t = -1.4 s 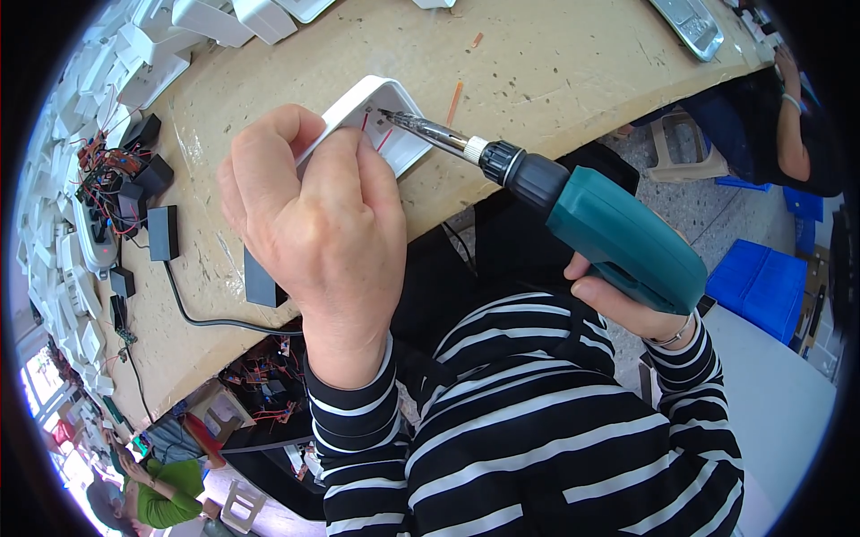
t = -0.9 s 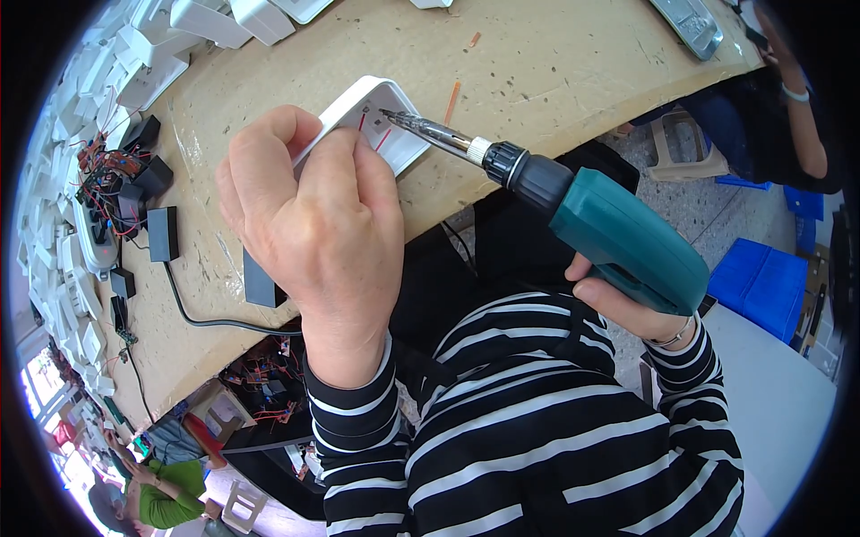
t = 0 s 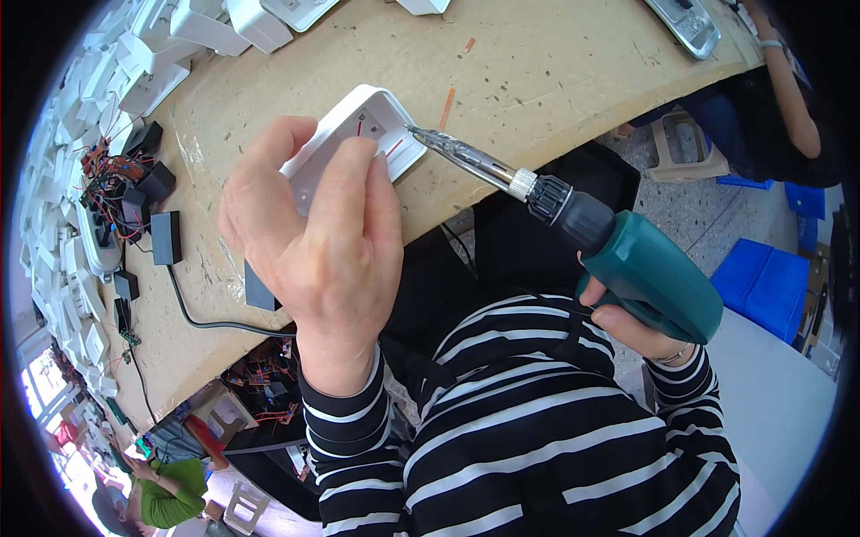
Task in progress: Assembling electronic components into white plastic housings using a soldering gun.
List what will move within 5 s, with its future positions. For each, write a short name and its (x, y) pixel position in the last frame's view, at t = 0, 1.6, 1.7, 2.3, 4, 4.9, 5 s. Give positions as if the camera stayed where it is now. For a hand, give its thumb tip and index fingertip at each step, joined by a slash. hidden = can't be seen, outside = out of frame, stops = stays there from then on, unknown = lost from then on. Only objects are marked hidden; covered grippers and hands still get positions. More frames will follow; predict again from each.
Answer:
teal soldering gun: (632, 264) (591, 235) (591, 236) (576, 236) (581, 240) (668, 243) (679, 232)
right hand: (583, 311)/(600, 241) (571, 300)/(579, 215) (571, 299)/(578, 215) (575, 299)/(580, 207) (577, 312)/(592, 214) (616, 327)/(625, 233) (621, 318)/(632, 213)

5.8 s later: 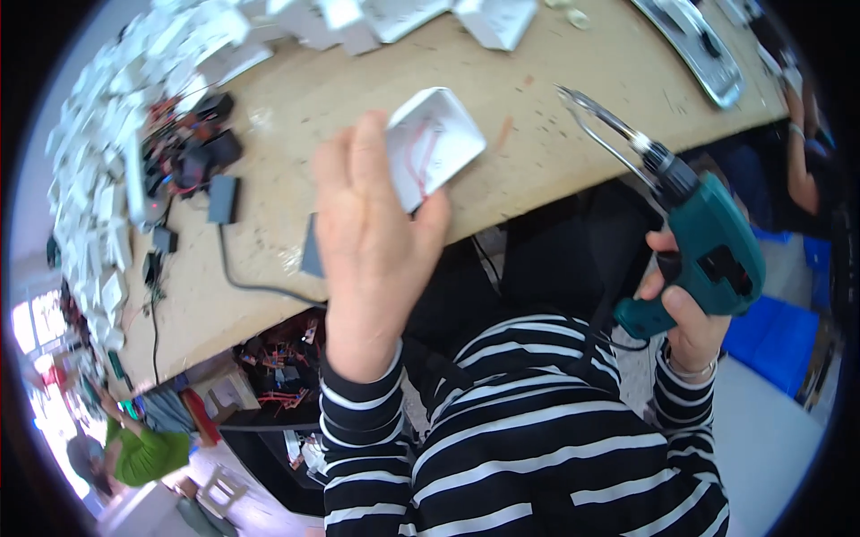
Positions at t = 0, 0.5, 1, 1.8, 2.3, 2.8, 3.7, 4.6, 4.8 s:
teal soldering gun: (707, 239) (706, 181) (696, 163) (689, 159) (704, 169) (713, 172) (700, 158) stops
white plastic housing with red wires: (423, 148) (208, 452) hidden hidden hidden hidden hidden hidden hidden
white plastic housing: (349, 24) (349, 24) (349, 24) (349, 24) (349, 24) (321, 47) (443, 120) stops
circuit board with red wires and black box: hidden hidden hidden (187, 221) (202, 203) (216, 198) (241, 190) (294, 183) (295, 184)
left hand: (417, 186)/(365, 107) (236, 483)/(195, 413) (191, 374)/(196, 366) (185, 230)/(180, 224) (349, 47)/(320, 37) (270, 94)/(266, 61) (231, 205)/(229, 177) (295, 191)/(295, 177) (298, 191)/(297, 182)
right hand: (672, 290)/(683, 214) (690, 240)/(672, 169) (678, 221)/(658, 155) (673, 209)/(659, 154) (690, 222)/(674, 159) (693, 214)/(673, 162) (684, 214)/(658, 145) (678, 221)/(649, 148) (678, 221)/(648, 147)

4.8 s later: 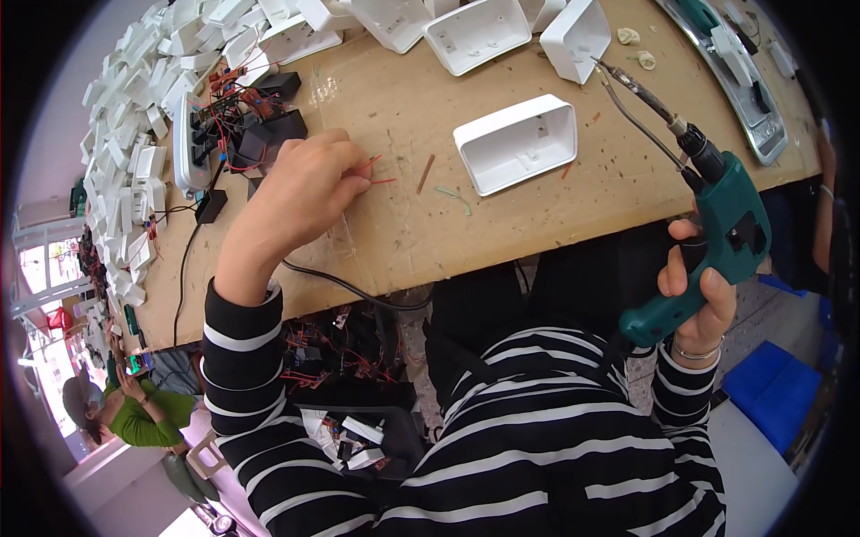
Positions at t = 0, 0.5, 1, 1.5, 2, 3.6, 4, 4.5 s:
teal soldering gun: (732, 216) (680, 151) (649, 147) (642, 148) (642, 177) (672, 296) (674, 289) (672, 271)
circuit board with red wires and black box: (357, 175) (175, 190) (467, 228) (524, 186) (515, 234) (519, 147) (522, 148) hidden
left hand: (359, 182)/(359, 173) (135, 172)/(131, 153) (512, 216)/(522, 202) (526, 183)/(534, 176) (530, 234)/(525, 229) (515, 148)/(511, 138) (516, 151)/(514, 141) unknown
right hand: (707, 272)/(692, 196) (664, 199)/(632, 128) (630, 192)/(604, 122) (615, 197)/(601, 123) (576, 246)/(594, 182) (629, 339)/(653, 274) (627, 333)/(654, 269) (630, 321)/(655, 255)

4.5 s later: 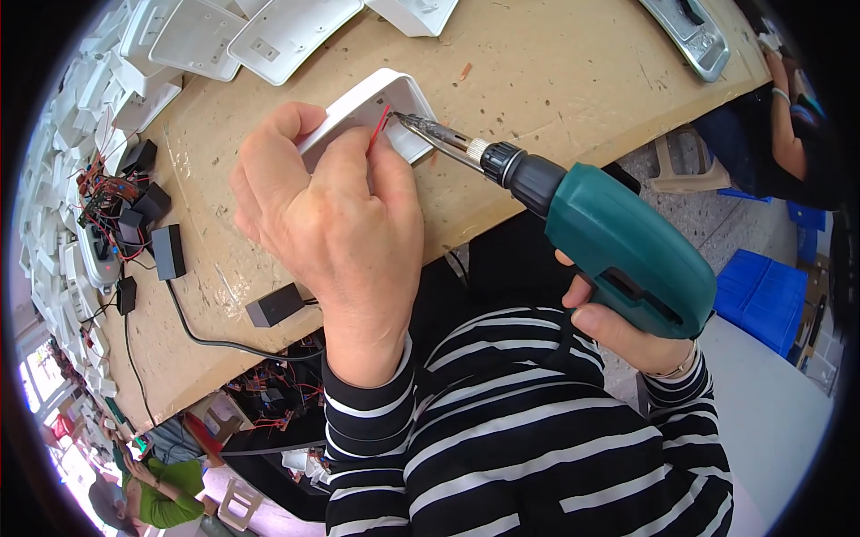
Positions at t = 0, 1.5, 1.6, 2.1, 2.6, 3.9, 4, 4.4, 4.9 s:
teal soldering gun: (611, 239) (619, 228) (621, 230) (632, 238) (670, 271) (673, 272) (668, 271) (647, 253) (634, 234)
circuit board with red wires and black box: hidden (375, 140) (375, 141) (377, 137) (375, 139) (377, 129) (376, 128) (376, 123) (379, 121)
right hand: (568, 311)/(585, 223) (573, 308)/(593, 218) (574, 311)/(595, 217) (580, 318)/(602, 228) (606, 343)/(626, 260) (616, 347)/(628, 259) (613, 339)/(629, 248) (592, 315)/(616, 221) (584, 304)/(608, 208)

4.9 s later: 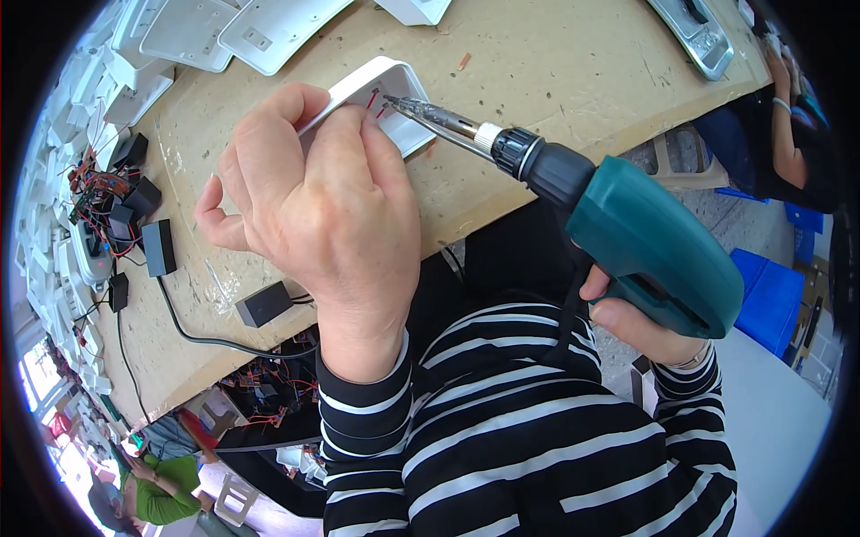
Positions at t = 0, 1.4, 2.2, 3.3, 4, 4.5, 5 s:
teal soldering gun: (636, 232) (616, 222) (622, 233) (713, 248) (727, 200) (720, 221) (740, 211)
white plastic housing: (367, 113) hidden (366, 111) (360, 120) (262, 465) hidden hidden
circuit board with red wires and black box: (372, 113) hidden (372, 110) (365, 138) (265, 469) hidden hidden
right hand: (582, 303)/(609, 205) (572, 303)/(593, 206) (568, 315)/(594, 217) (648, 321)/(666, 216) (676, 275)/(688, 157) (666, 293)/(689, 172) (698, 256)/(710, 176)

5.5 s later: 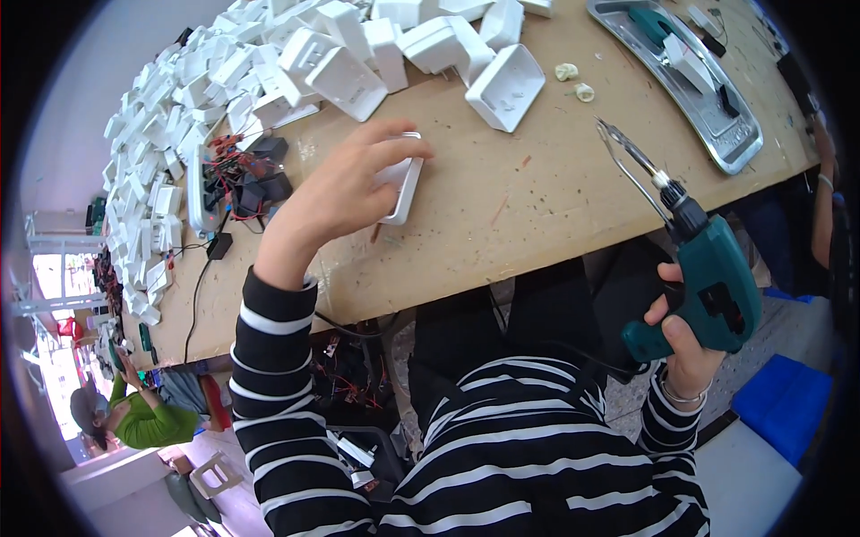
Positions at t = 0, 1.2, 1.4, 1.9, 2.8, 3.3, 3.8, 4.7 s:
teal soldering gun: (715, 275) (703, 282) (701, 281) (698, 273) (682, 262) (642, 235) (566, 238) (605, 242)
white plastic housing: (399, 177) (422, 194) stops
circuit board with red wires and black box: hidden (232, 159) (211, 163) (148, 145) (95, 168) (386, 256) (417, 287) (467, 267)
left hand: (379, 177)/(419, 139) (228, 158)/(227, 165) (201, 144)/(196, 145) (139, 132)/(147, 124) (73, 173)/(80, 154) (380, 214)/(392, 205) (426, 255)/(438, 237) (461, 268)/(466, 255)
right hand: (670, 317)/(695, 249) (659, 324)/(685, 257) (655, 320)/(681, 255) (651, 315)/(677, 250) (630, 309)/(660, 234) (607, 298)/(599, 222) (552, 294)/(503, 243) (578, 286)/(550, 238)

